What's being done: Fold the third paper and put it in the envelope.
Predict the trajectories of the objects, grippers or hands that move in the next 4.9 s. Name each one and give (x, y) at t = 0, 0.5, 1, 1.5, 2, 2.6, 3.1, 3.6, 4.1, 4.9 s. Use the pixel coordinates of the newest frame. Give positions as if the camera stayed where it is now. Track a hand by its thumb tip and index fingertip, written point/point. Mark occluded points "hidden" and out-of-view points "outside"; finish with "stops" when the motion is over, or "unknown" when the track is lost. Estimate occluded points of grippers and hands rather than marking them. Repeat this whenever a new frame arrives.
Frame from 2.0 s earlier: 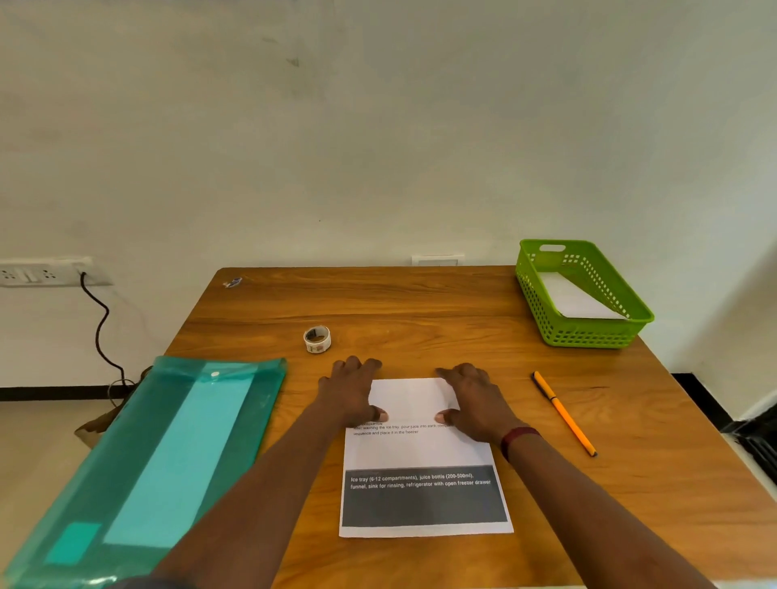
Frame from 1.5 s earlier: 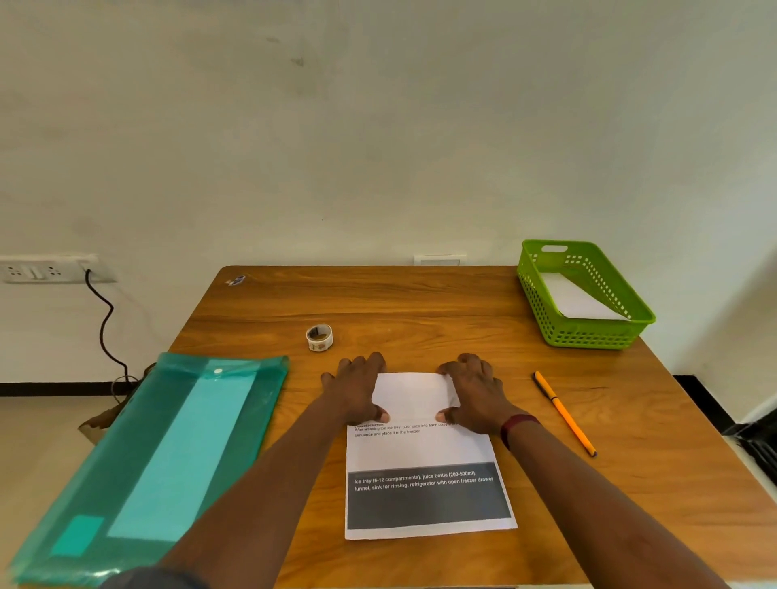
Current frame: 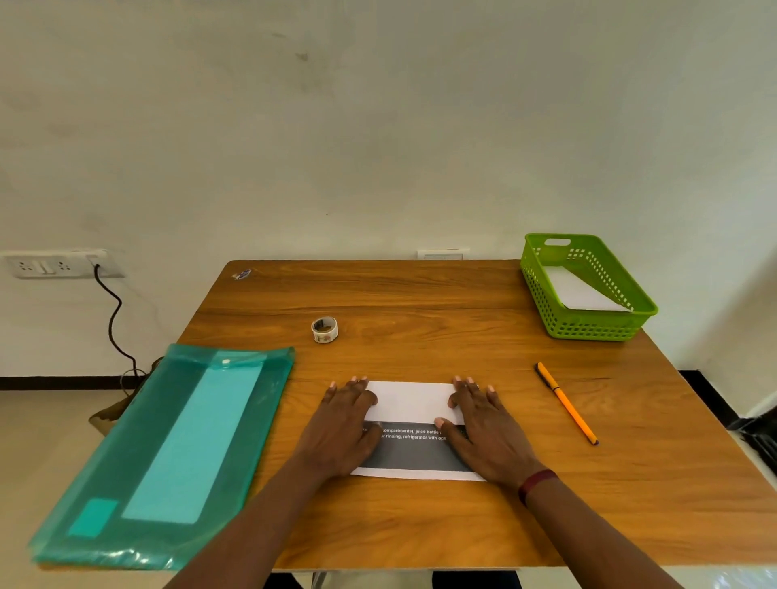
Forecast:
left hand: (378, 418)/(377, 394) (405, 413)/(397, 375) (403, 415)/(377, 374) (378, 420)/(379, 367) (378, 418)/(380, 373) (373, 413)/(384, 407) (392, 446)/(390, 399) (409, 433)/(405, 392) (398, 433)/(363, 385) (257, 398)/(234, 358)
right hand: (439, 420)/(448, 396) (415, 413)/(418, 381) (429, 419)/(449, 378) (442, 415)/(442, 372) (442, 418)/(445, 374) (462, 432)/(450, 420) (443, 445)/(447, 416) (416, 436)/(419, 393) (425, 439)/(452, 391) (274, 400)/(292, 351)

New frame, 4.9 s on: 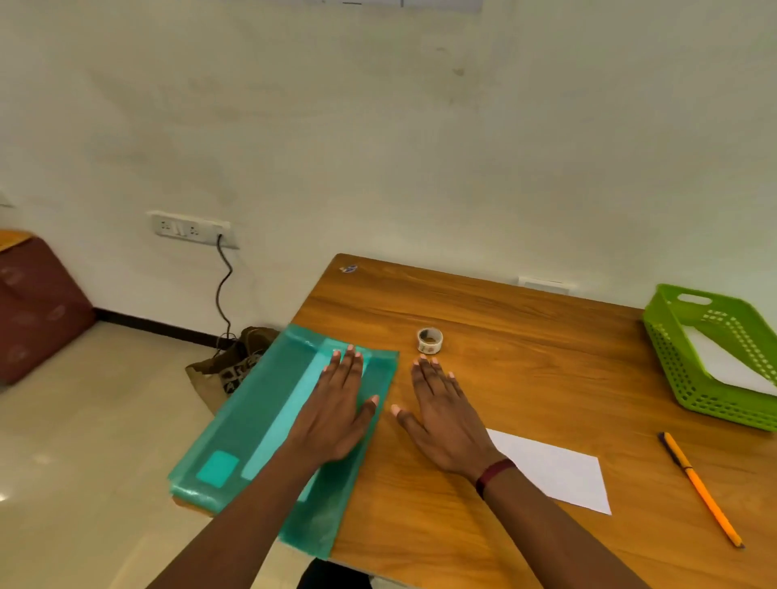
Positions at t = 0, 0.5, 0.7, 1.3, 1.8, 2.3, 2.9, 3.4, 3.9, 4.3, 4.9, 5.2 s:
white envelope: (289, 423) (289, 423) (289, 423) (289, 423) (306, 411) (319, 339) (315, 283) (314, 278) (430, 378) (501, 398) (511, 390) (516, 389)
left hand: (372, 395)/(350, 350) (299, 385)/(289, 354) (302, 389)/(293, 361) (301, 386)/(276, 357) (301, 379)/(279, 354) (305, 380)/(280, 355) (308, 379)/(285, 359) (347, 326)/(305, 272) (459, 418)/(446, 324) (510, 435)/(507, 332) (512, 432)/(504, 337) (515, 428)/(513, 334)
right hand: (388, 402)/(407, 356) (333, 376)/(333, 360) (329, 373)/(338, 351) (353, 339)/(354, 339) (341, 345)/(346, 342) (359, 297)/(350, 285) (374, 255)/(360, 240) (402, 254)/(404, 238) (512, 367)/(516, 354) (561, 379)/(570, 370) (566, 397)/(552, 385) (558, 391)/(545, 375)

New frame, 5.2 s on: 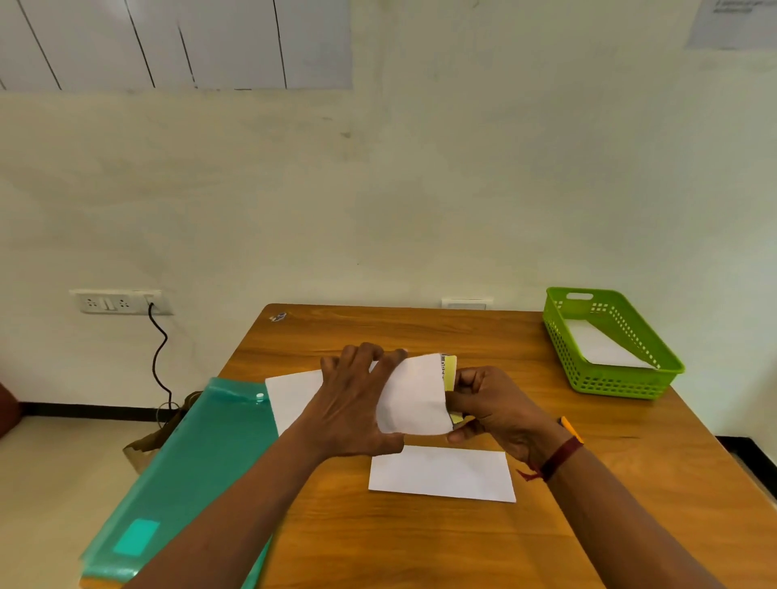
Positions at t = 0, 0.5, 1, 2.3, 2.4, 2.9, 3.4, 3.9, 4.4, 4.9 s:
printed sheet of paper: (441, 472) (441, 472) (441, 472) (436, 472) (436, 472) (477, 456) (478, 447) (469, 449) (461, 449) (466, 422)
white envelope: (367, 400) (379, 379) (374, 369) (350, 421) (349, 421) (333, 420) (337, 420) (342, 425) (373, 439) (372, 427)
left hand: (409, 438)/(399, 354) (407, 422)/(391, 343) (383, 412)/(367, 339) (350, 440)/(348, 385) (348, 441)/(345, 384) (338, 442)/(330, 386) (343, 443)/(337, 382) (348, 452)/(344, 386) (378, 472)/(376, 397) (382, 463)/(366, 388)
right hand: (435, 396)/(426, 385) (439, 368)/(444, 372) (435, 362)/(441, 364) (445, 470)/(445, 436) (447, 472)/(446, 436) (499, 451)/(501, 434) (506, 431)/(501, 420) (488, 422)/(478, 421) (467, 420)/(461, 405) (511, 424)/(522, 415)

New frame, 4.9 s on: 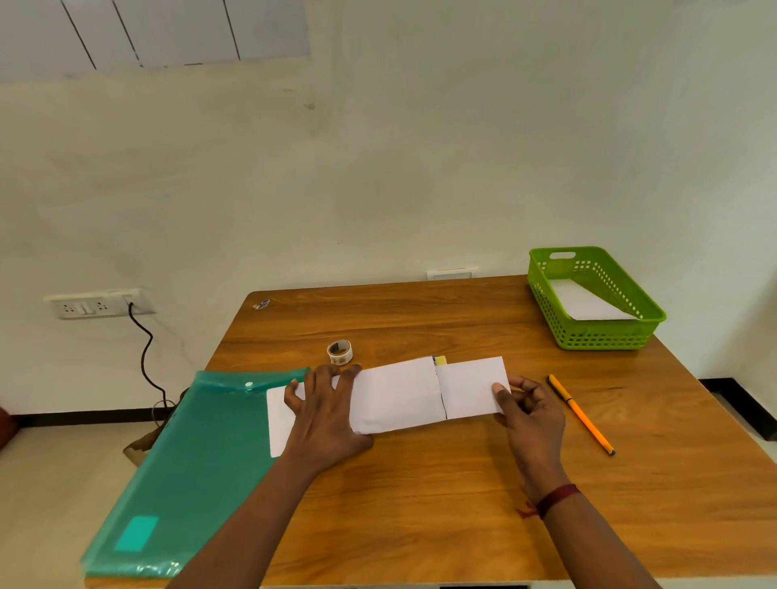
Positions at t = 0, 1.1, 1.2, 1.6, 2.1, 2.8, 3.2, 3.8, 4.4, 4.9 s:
white envelope: (361, 403) (393, 383) (398, 378) (416, 363) (431, 375) (422, 364) (420, 370) (423, 371) (447, 342) (480, 354)
left hand: (375, 438)/(353, 366) (421, 416)/(375, 347) (429, 413)/(379, 346) (424, 301)/(417, 298) (427, 294)/(429, 290) (420, 286)/(424, 293) (416, 291)/(420, 295) (410, 287)/(414, 292) (393, 276)/(399, 270) (377, 321)/(381, 336)
right hand: (499, 387)/(510, 377) (462, 355)/(458, 345) (457, 345)/(457, 329) (451, 294)/(451, 275) (454, 297)/(455, 281) (453, 294)/(456, 269) (465, 301)/(470, 259) (460, 294)/(465, 263) (456, 348)/(456, 322) (481, 379)/(459, 347)

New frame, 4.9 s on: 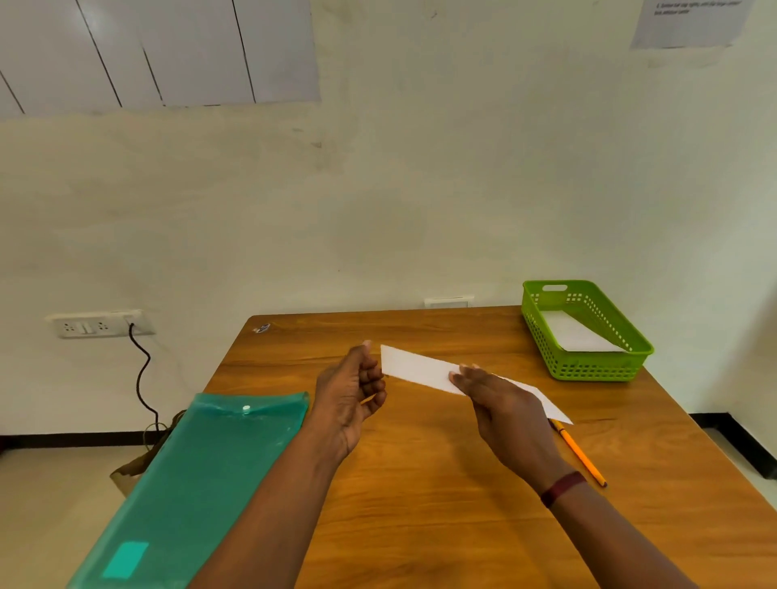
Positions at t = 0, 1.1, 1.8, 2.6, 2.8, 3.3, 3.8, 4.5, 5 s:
white envelope: (474, 383) (427, 447) stops
small roll of tape: (337, 376) (337, 376) (337, 376) (337, 376) (337, 376) (340, 371) (370, 381) (384, 428) (392, 436)
left hand: (375, 348)/(379, 363) (350, 443)/(344, 432) (403, 454)/(400, 420) (404, 453)/(396, 420) (393, 444)/(384, 417) (337, 388)/(338, 367) (374, 398)/(368, 387) (395, 446)/(391, 437) (405, 454)/(402, 447)
right hand: (474, 407)/(453, 375) (422, 470)/(423, 433) (413, 458)/(425, 423) (440, 449)/(458, 413) (440, 450)/(456, 414) (441, 449)/(452, 419) (441, 449)/(448, 417) (413, 446)/(409, 425) (410, 451)/(411, 438)

